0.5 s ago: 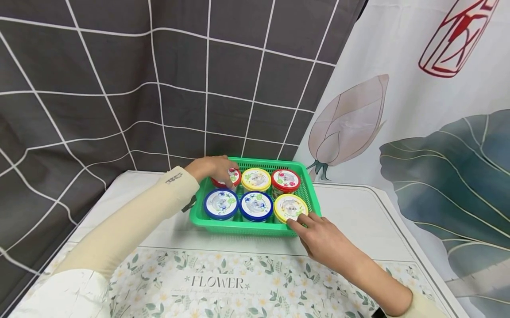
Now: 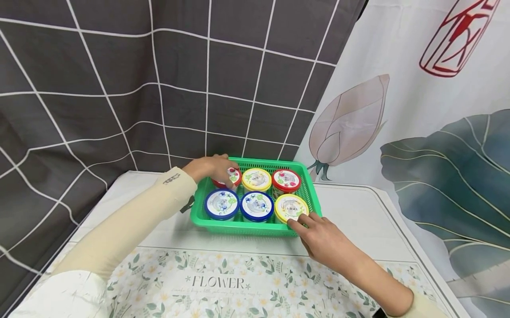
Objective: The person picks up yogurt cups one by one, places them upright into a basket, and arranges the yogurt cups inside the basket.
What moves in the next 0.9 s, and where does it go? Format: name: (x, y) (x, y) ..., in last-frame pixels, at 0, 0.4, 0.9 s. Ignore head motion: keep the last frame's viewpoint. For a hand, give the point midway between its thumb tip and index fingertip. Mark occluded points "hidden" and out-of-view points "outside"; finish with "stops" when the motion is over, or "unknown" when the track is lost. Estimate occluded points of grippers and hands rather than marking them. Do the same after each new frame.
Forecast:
left hand: (239, 178) (239, 174) (223, 165)

